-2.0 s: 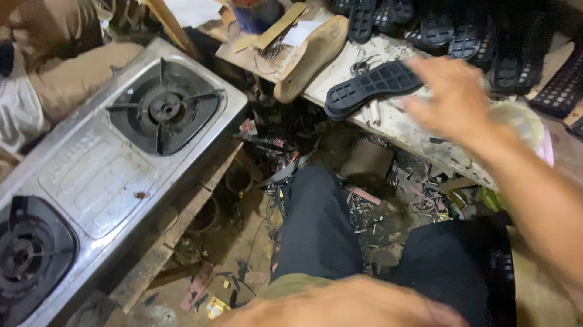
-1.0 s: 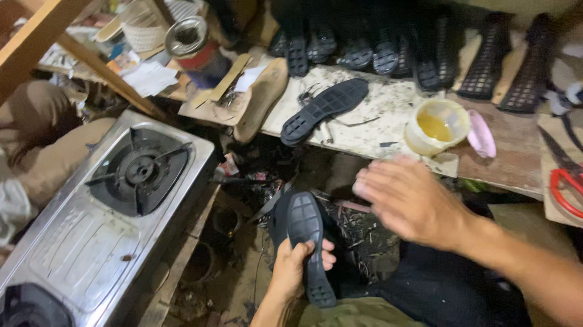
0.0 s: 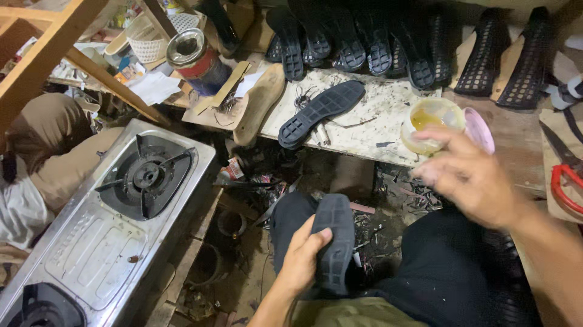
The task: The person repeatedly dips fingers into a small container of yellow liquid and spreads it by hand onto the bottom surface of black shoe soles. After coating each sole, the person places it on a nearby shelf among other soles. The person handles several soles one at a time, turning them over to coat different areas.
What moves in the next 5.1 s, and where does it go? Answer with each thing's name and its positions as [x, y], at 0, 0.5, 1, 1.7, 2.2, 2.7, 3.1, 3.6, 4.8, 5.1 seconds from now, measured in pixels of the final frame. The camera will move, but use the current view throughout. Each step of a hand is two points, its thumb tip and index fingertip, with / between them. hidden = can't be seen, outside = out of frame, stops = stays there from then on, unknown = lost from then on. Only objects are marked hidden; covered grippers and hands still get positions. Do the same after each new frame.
black rubber shoe sole: [334, 243] [355, 262] [353, 249] [351, 248] [363, 260] [360, 263] [338, 247] [330, 230] [355, 238] [355, 238]
left hand: [327, 233]/[339, 217] [349, 248]/[366, 227] [343, 231]/[356, 215] [340, 223]/[357, 212] [352, 255]/[366, 225] [348, 260]/[365, 228] [326, 229]/[335, 203] [315, 217]/[325, 201] [344, 264]/[356, 223] [348, 263]/[360, 221]
right hand: [429, 178]/[417, 176] [404, 229]/[375, 216] [391, 259]/[369, 253] [383, 244]/[356, 236] [398, 231]/[364, 214] [407, 224]/[378, 206] [387, 256]/[355, 249] [362, 273]/[354, 231] [394, 248]/[367, 229] [395, 253]/[364, 248]

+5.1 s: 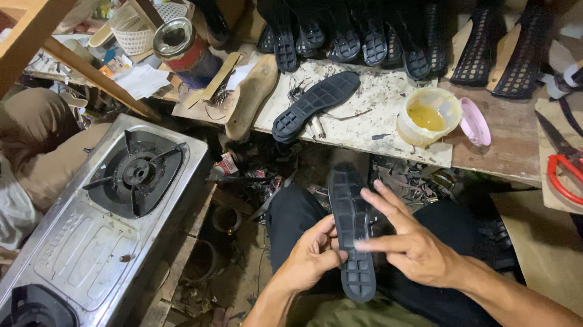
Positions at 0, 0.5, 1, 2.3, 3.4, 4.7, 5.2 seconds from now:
black rubber shoe sole: [352, 232] [348, 232] [343, 212] [340, 199] [355, 230] [359, 238] [355, 235]
left hand: [345, 257]/[356, 214] [337, 245]/[348, 207] [335, 230]/[346, 195] [339, 241]/[335, 208] [354, 243]/[356, 211] [351, 242]/[361, 205] [350, 235]/[358, 201]
right hand: [392, 246]/[360, 241] [389, 238]/[366, 238] [387, 237]/[364, 230] [387, 225]/[391, 177] [383, 158]/[387, 134] [394, 228]/[366, 214] [386, 216]/[359, 213]

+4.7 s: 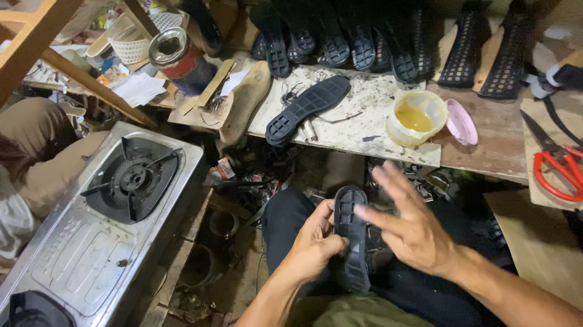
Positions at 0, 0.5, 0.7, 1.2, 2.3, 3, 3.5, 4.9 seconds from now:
black rubber shoe sole: [353, 239] [349, 235] [355, 240] [333, 223] [336, 239] [354, 248] [339, 232] [333, 230]
left hand: [345, 243]/[354, 206] [344, 236]/[351, 203] [348, 244]/[358, 207] [328, 216]/[326, 187] [323, 248]/[339, 214] [342, 259]/[362, 220] [329, 240]/[341, 202] [323, 253]/[334, 202]
right hand: [387, 228]/[358, 215] [378, 216]/[350, 213] [384, 205]/[355, 192] [367, 243]/[355, 205] [415, 155]/[425, 160] [384, 234]/[355, 222] [379, 252]/[358, 247] [415, 153]/[411, 132]

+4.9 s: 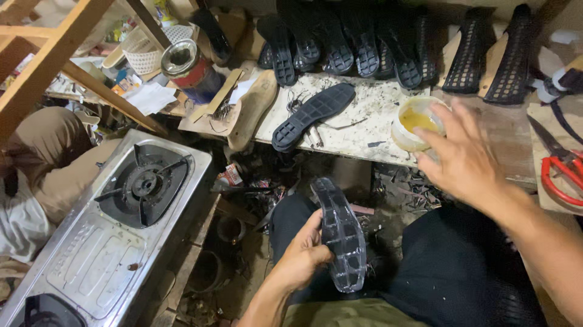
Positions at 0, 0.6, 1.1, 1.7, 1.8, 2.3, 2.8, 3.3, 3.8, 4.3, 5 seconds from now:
black rubber shoe sole: [340, 235] [330, 221] [334, 223] [323, 223] [333, 232] [360, 265] [363, 178] [449, 38] [446, 56] stops
black rubber shoe sole: [312, 114] [312, 114] [312, 114] [312, 114] [312, 114] [312, 114] [312, 114] [312, 114] [312, 114] [317, 111] [344, 197]
left hand: [330, 258]/[341, 207] [326, 244]/[329, 196] [325, 240]/[324, 193] [318, 242]/[321, 193] [321, 256]/[330, 203] [327, 297]/[361, 261] [267, 222]/[252, 181] [276, 245]/[270, 220] [281, 193]/[274, 167] [307, 125]/[293, 112] [315, 200]/[319, 210]
right hand: [420, 158]/[417, 137] [380, 251]/[350, 242] [384, 259]/[361, 259] [389, 264]/[363, 256] [398, 243]/[372, 221] [405, 253]/[353, 220] [415, 187]/[389, 147] [450, 66]/[481, 9] [443, 92]/[461, 42] [436, 241]/[429, 205] [377, 230]/[403, 187]

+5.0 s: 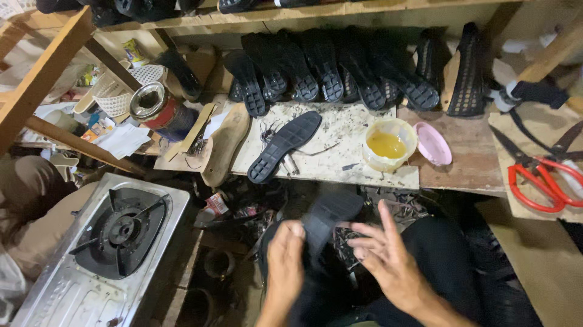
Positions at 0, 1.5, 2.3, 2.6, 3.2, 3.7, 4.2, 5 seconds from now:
black rubber shoe sole: [325, 223] [328, 270] [340, 283] [335, 265] [340, 275] [352, 278] [344, 278] [327, 272]
left hand: [297, 228]/[303, 237] [320, 258]/[333, 233] [328, 260]/[342, 244] [327, 253]/[337, 236] [343, 292]/[333, 231] [347, 300]/[349, 241] [337, 299]/[343, 240] [323, 282]/[327, 237]
right hand: [362, 252]/[383, 205] [377, 257]/[359, 232] [377, 286]/[352, 283] [360, 293]/[354, 262] [341, 272]/[338, 224] [352, 280]/[335, 250] [359, 284]/[346, 261] [374, 276]/[358, 256]

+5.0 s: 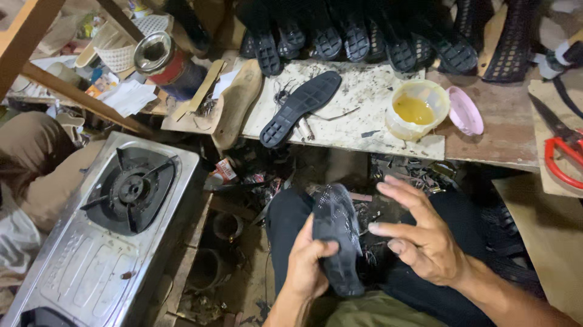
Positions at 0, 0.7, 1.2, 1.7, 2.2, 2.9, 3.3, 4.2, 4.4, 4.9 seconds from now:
black rubber shoe sole: [338, 240] [337, 243] [346, 250] [358, 250] [330, 230] [350, 235] [353, 228] [354, 229] [343, 222] [342, 215]
left hand: [334, 249]/[339, 206] [335, 256]/[336, 219] [333, 268]/[347, 221] [347, 259]/[360, 215] [325, 245]/[332, 224] [339, 249]/[348, 218] [344, 252]/[352, 212] [336, 244]/[347, 203] [330, 235]/[337, 194] [331, 224]/[334, 188]
right hand: [388, 245]/[373, 225] [395, 134]/[405, 106] [419, 156]/[420, 160] [390, 229]/[364, 226] [400, 143]/[403, 120] [394, 220]/[380, 203] [390, 247]/[368, 230] [393, 236]/[368, 227] [386, 239]/[363, 241] [391, 242]/[373, 246]

